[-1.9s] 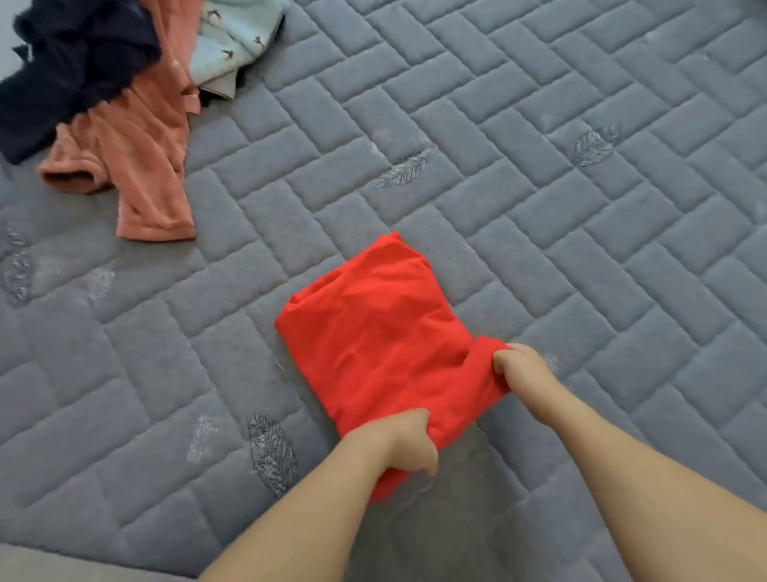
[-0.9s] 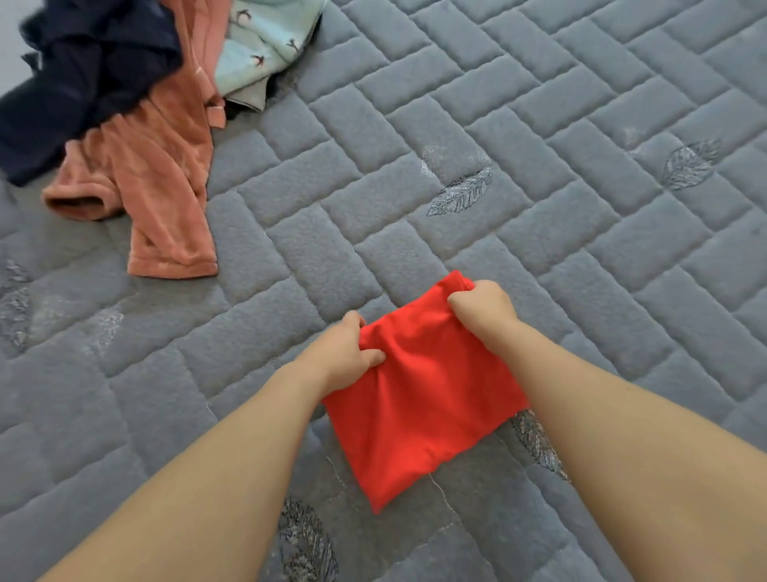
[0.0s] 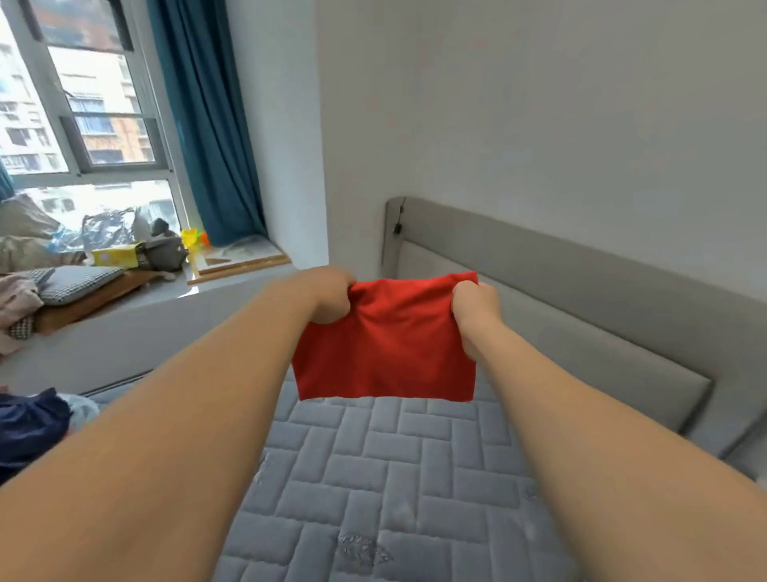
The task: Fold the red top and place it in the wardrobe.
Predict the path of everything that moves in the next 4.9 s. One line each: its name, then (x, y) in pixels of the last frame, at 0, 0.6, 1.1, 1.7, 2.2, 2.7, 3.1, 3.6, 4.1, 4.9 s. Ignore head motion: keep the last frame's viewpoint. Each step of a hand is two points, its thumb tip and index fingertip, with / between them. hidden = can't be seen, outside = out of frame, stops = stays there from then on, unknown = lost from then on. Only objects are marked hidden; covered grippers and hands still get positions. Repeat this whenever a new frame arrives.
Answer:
red top: (388, 341) (737, 190) outside hidden hidden hidden hidden hidden hidden hidden
left hand: (339, 300)/(349, 301) (729, 41)/(701, 52) outside unknown
right hand: (458, 299)/(446, 295) outside unknown

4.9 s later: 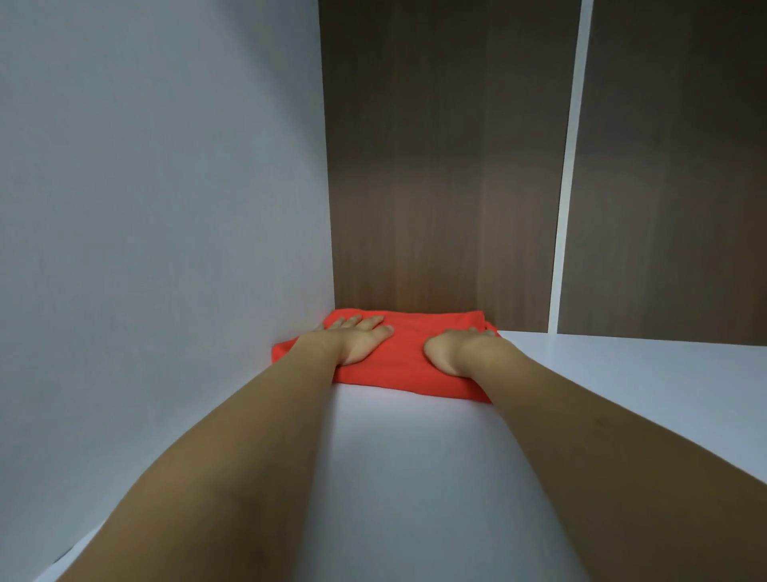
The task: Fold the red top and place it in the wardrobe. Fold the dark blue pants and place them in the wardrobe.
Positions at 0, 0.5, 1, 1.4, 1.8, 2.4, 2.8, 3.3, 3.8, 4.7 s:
red top: (403, 353) (402, 351) (378, 359) (378, 359) (378, 359) hidden hidden hidden hidden hidden
left hand: (390, 326)/(378, 314) (358, 319)/(338, 314) (469, 356)/(429, 301) unknown
right hand: (432, 343)/(453, 338) (453, 319)/(457, 326) (628, 378)/(634, 309) unknown

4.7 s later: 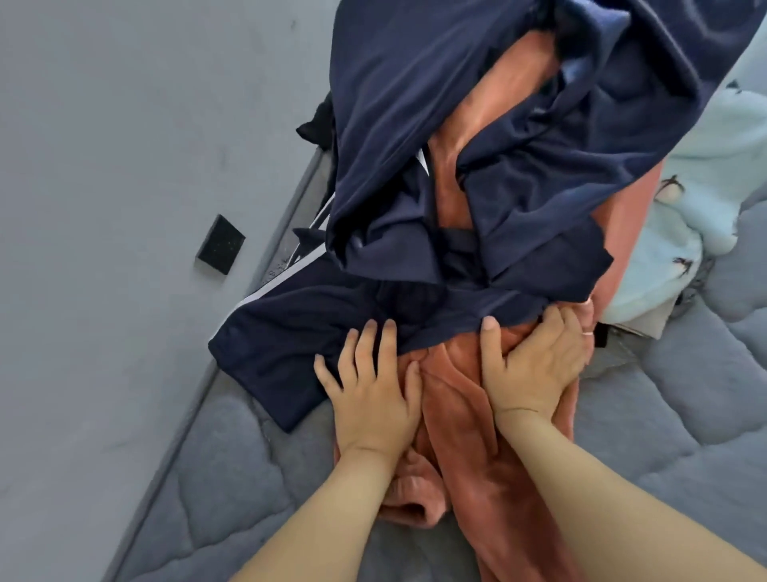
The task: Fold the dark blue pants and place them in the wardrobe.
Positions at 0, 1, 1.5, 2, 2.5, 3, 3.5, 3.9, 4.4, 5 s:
dark blue pants with white stripes: (503, 180) (464, 260) outside outside outside outside outside outside outside outside
left hand: (412, 364)/(385, 325) (419, 440)/(400, 382) outside outside outside outside outside outside outside outside
right hand: (494, 314)/(548, 308) (606, 446)/(581, 471) outside unknown

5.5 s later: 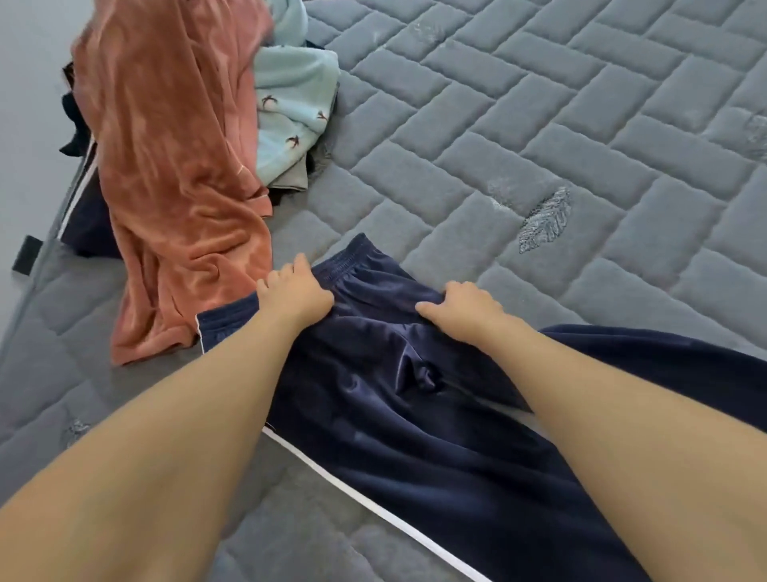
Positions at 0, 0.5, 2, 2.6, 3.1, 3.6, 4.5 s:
dark blue pants with white stripes: (449, 420) (444, 378) (468, 332) (482, 344) (483, 342) (561, 377) (547, 350)
left hand: (325, 290)/(303, 271) (288, 264)/(252, 243) (324, 195)/(326, 203) (385, 272)/(394, 257) (419, 227)/(401, 223) (545, 271)/(534, 275) (708, 338)/(667, 323)
right hand: (422, 303)/(441, 304) (426, 224)/(415, 191) (462, 268)/(479, 265) (467, 277)/(480, 270) (487, 263)/(489, 260) (710, 401)/(709, 398) outside

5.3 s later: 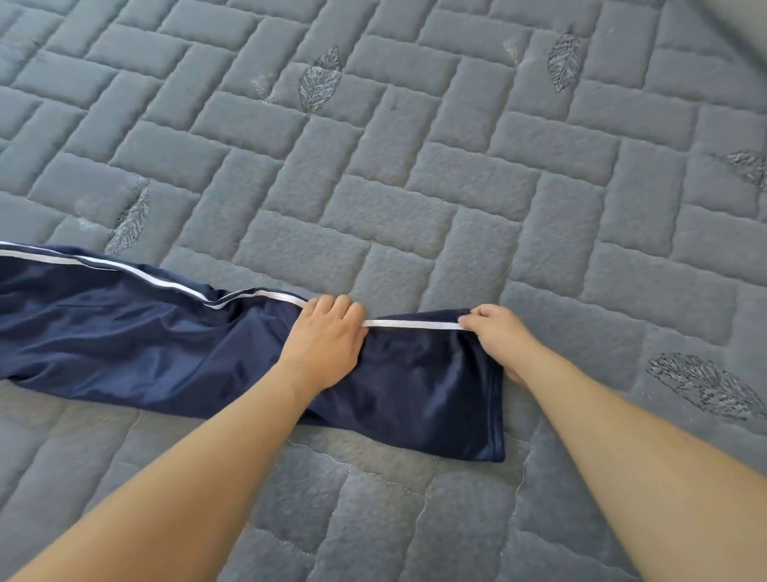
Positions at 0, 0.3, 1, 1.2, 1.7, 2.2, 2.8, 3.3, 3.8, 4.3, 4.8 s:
dark blue pants with white stripes: (234, 354) (231, 351) (336, 358) (337, 348) (337, 348) (337, 348) (307, 353) (333, 359) (241, 341) (251, 335) (234, 325)
left hand: (360, 327)/(347, 329) (349, 308)/(334, 303) (351, 304)/(336, 298) (282, 312)/(278, 282) (80, 309)/(61, 278) (138, 318)/(126, 280) (490, 438)/(503, 387) (545, 389)/(546, 391) (292, 359)/(283, 325) (23, 377)/(20, 380) outside
right hand: (459, 318)/(466, 327) (495, 308)/(480, 324) (538, 317)/(596, 284) (353, 361)/(383, 314) (178, 319)/(200, 277) (281, 309)/(320, 278) (620, 380)/(670, 394) (605, 321)/(603, 319) (311, 255)/(287, 261) (28, 276)/(50, 269) outside/(6, 248)

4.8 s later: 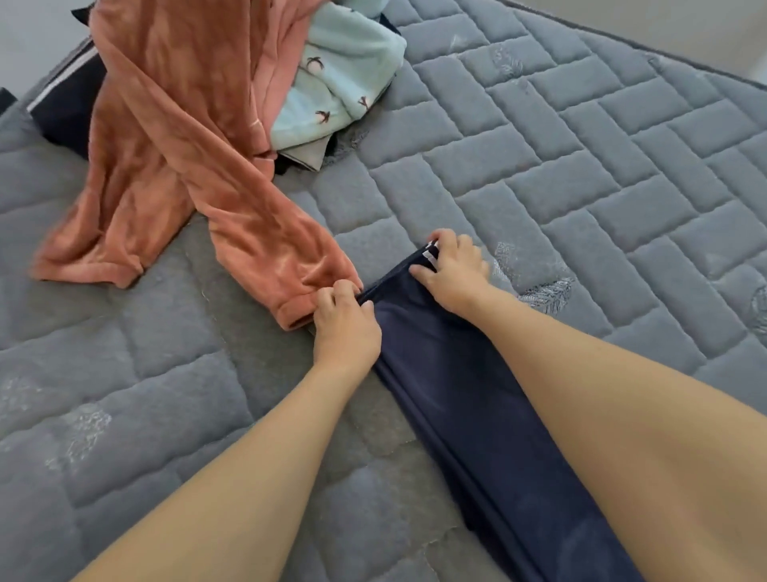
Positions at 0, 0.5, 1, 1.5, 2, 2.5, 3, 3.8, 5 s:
dark blue pants with white stripes: (491, 420) (463, 428) (467, 419) (548, 450) (579, 218) (423, 573) (419, 555) (408, 551) (482, 479)
left hand: (364, 302)/(354, 293) (373, 312)/(363, 291) (372, 310)/(362, 290) (478, 329)/(474, 323) outside outside (402, 545)/(401, 525) (377, 530)/(377, 504) (541, 485)/(604, 519)
right hand: (413, 263)/(431, 241) (413, 273)/(431, 257) (410, 267)/(428, 250) (563, 292)/(567, 284) outside outside (469, 461)/(496, 441) (517, 497)/(519, 458) outside

